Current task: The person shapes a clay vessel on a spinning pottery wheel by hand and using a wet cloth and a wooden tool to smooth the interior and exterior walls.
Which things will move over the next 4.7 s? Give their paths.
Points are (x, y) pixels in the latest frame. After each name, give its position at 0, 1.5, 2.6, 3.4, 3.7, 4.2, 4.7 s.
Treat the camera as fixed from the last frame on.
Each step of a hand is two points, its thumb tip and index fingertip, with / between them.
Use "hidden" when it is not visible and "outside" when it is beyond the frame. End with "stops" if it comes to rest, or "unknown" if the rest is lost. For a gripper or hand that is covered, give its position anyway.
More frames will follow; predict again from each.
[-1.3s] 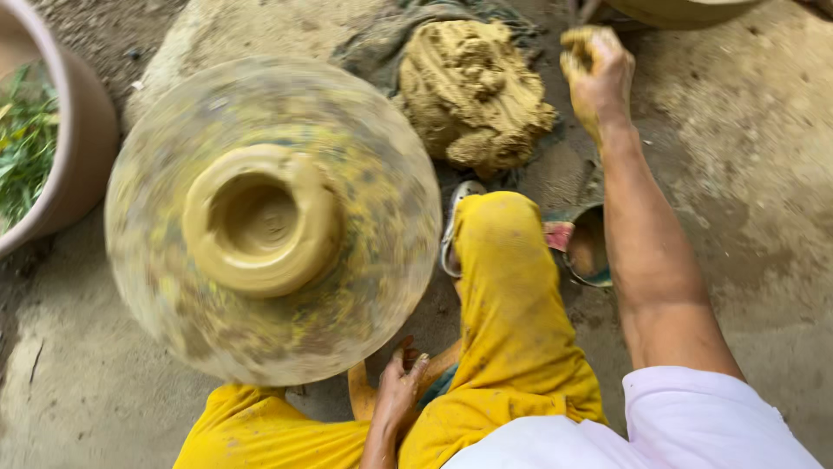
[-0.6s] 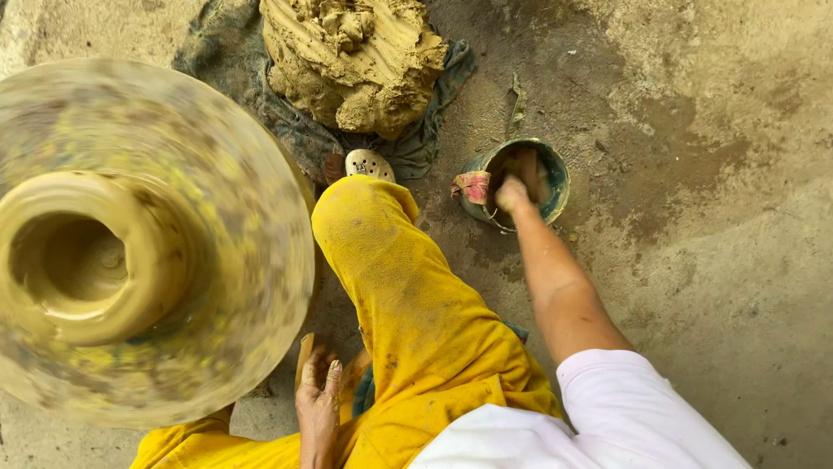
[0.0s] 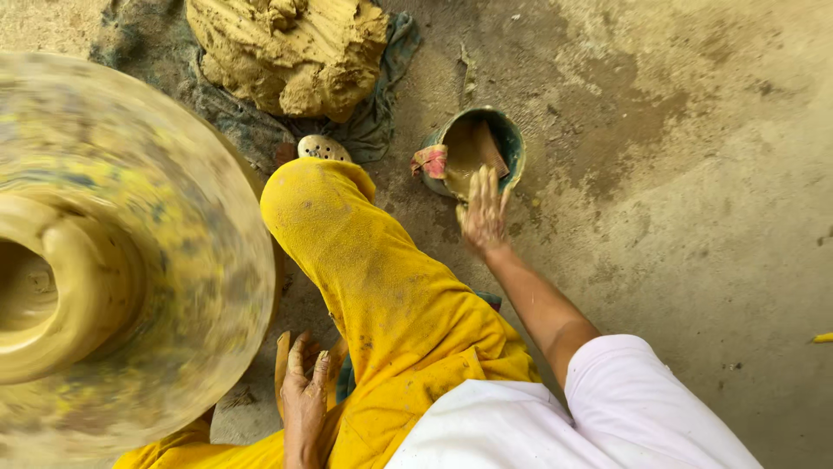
wet pink-red cloth: (431, 160) hidden hidden hidden hidden hidden (452, 213)
left hand: (325, 352)/(309, 334) (336, 355)/(315, 337) (331, 358)/(307, 341) (330, 362)/(310, 345) (338, 361)/(317, 343) (339, 368)/(317, 351) (338, 369)/(312, 342)
right hand: (459, 206)/(478, 172) (488, 184)/(483, 169) (444, 143)/(460, 130) (458, 200)/(463, 193) (446, 216)/(460, 209) (436, 181)/(447, 188) (472, 152)/(475, 173)

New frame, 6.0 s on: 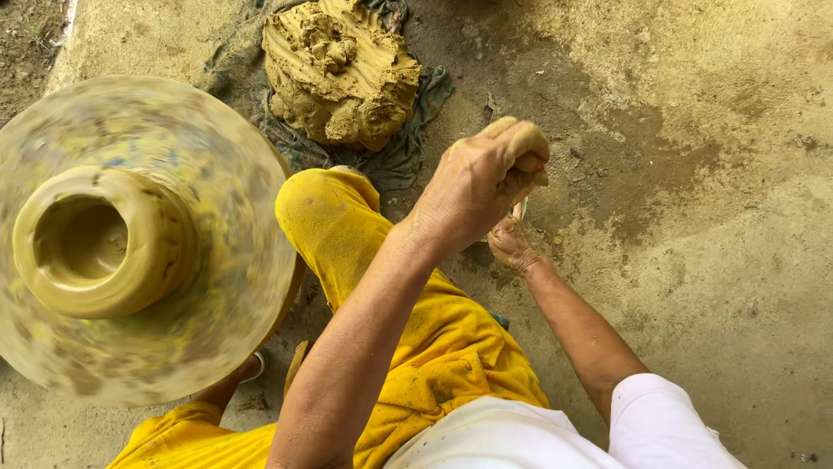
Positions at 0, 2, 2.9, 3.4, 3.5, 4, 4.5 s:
round paint-speckled pottery wheel: (128, 241) (157, 229) (196, 224) (203, 222) (201, 224) (185, 222) (197, 219)
wet clay vessel: (102, 242) (102, 242) (91, 235) stops
wet pink-red cloth: (523, 198) hidden (178, 208) (176, 204) (176, 206) stops
left hand: (536, 179)/(530, 163) (196, 343)/(174, 369) (227, 329)/(218, 361) (201, 342)/(207, 358) (229, 339)/(229, 359) (173, 337)/(182, 347) (190, 342)/(198, 353)

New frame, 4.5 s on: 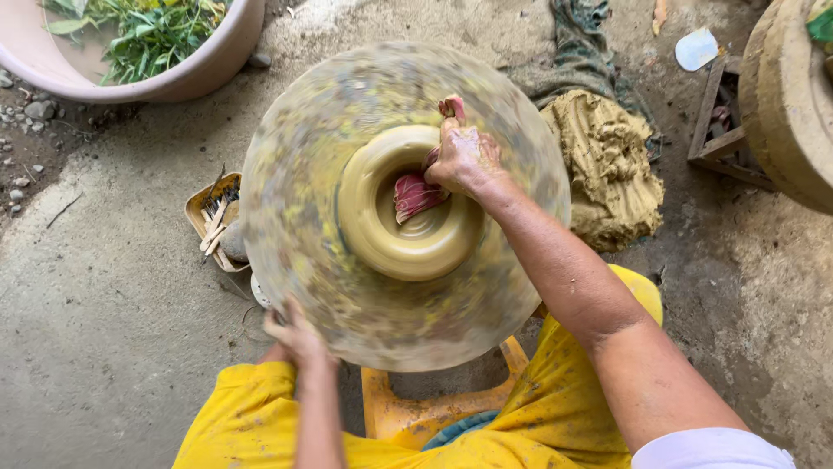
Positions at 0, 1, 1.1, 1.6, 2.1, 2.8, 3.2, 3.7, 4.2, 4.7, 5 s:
wet pink-red cloth: (420, 193) (417, 195) (417, 192) (419, 192) (417, 186) (423, 185) (424, 181) (426, 179) stops
left hand: (292, 298)/(274, 304) (242, 209)/(246, 206) (272, 239)/(241, 233) (274, 272)/(242, 271) (353, 333)/(313, 338) (481, 396)/(472, 374) (465, 404)/(460, 382) (254, 249)/(238, 255) (476, 392)/(469, 376) (318, 264)/(318, 251) (272, 276)/(228, 278)
right hand: (432, 176)/(452, 138) (431, 177)/(447, 146) (430, 175)/(448, 142) (433, 176)/(448, 147) (434, 173)/(450, 144) (440, 173)/(456, 135) (442, 172)/(458, 145) (445, 167)/(463, 139) stops

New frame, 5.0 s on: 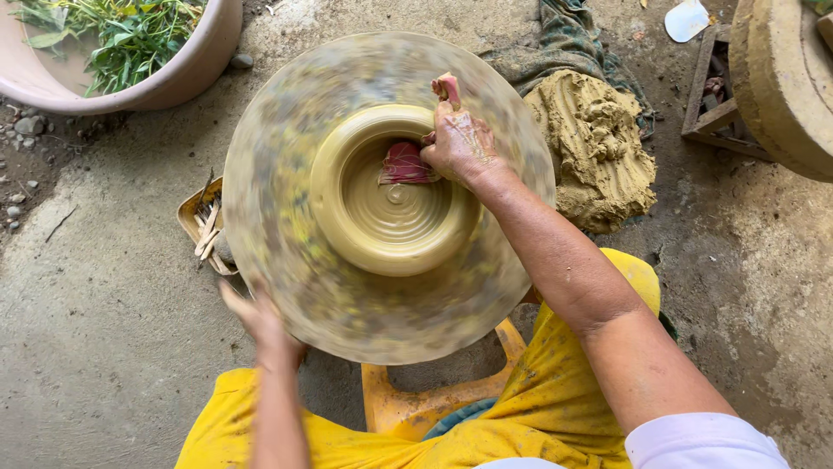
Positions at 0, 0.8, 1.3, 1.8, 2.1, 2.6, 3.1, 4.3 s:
left hand: (264, 278)/(223, 282) (356, 327)/(314, 339) (310, 308)/(277, 320) (261, 278)/(242, 288) (452, 351)/(450, 363) (482, 377)/(472, 359) (198, 244)/(196, 230) (232, 231)/(220, 239)

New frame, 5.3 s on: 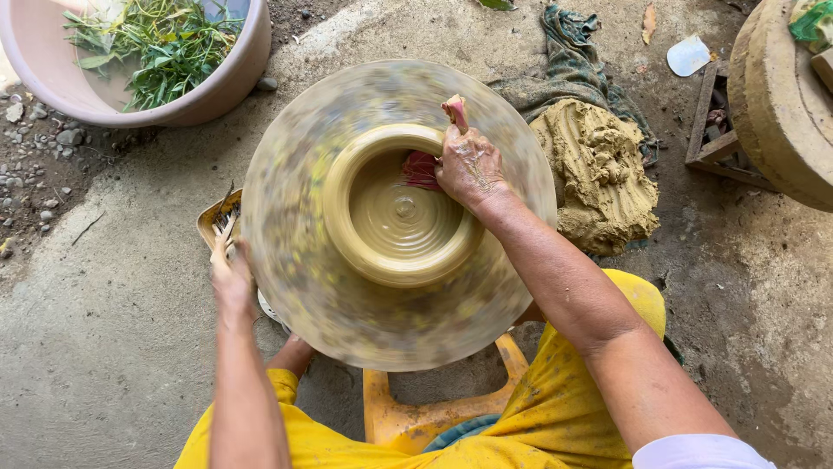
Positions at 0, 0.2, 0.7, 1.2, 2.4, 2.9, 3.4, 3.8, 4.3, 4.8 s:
left hand: (254, 244)/(233, 240) (329, 332)/(303, 338) (275, 271)/(259, 274) (236, 258)/(210, 259) (295, 298)/(247, 296) (338, 324)/(292, 330) (361, 339)/(370, 344) (454, 403)/(455, 387) (308, 300)/(308, 295) (459, 406)/(460, 393)
right hand: (443, 162)/(456, 138) (444, 160)/(456, 136) (443, 161)/(455, 140) (443, 160)/(457, 139) (446, 159)/(460, 141) (453, 158)/(463, 141) (453, 155)/(463, 142) (455, 153)/(464, 140) stops

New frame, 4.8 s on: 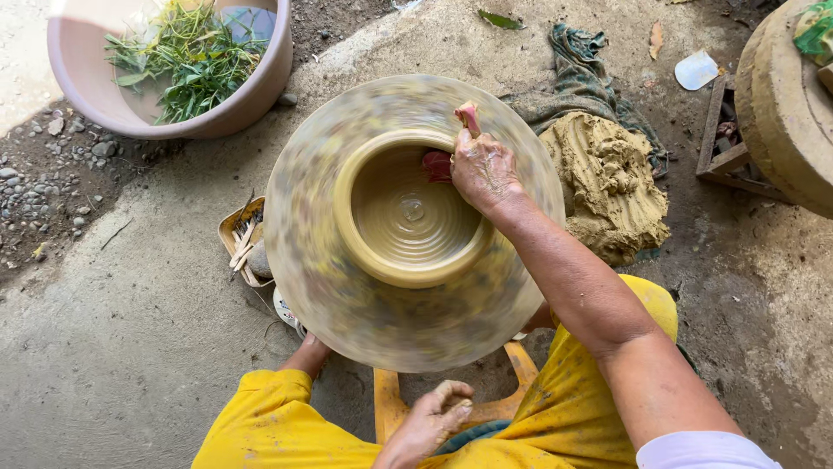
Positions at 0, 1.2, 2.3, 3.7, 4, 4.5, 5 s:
wet pink-red cloth: (439, 164) (441, 160) (442, 161) (441, 177) (439, 175) (441, 175) (441, 182)
left hand: (467, 404)/(468, 392) (475, 411)/(473, 384) (474, 402)/(475, 386) (467, 381)/(457, 367) (468, 385)/(458, 368) (463, 384)/(453, 366) (464, 392)/(452, 367)
right hand: (467, 155)/(471, 145) (472, 150)/(474, 141) (473, 154)/(476, 142) (483, 162)/(484, 131) (478, 159)/(479, 127) (479, 156)/(482, 139) (478, 162)/(481, 130)

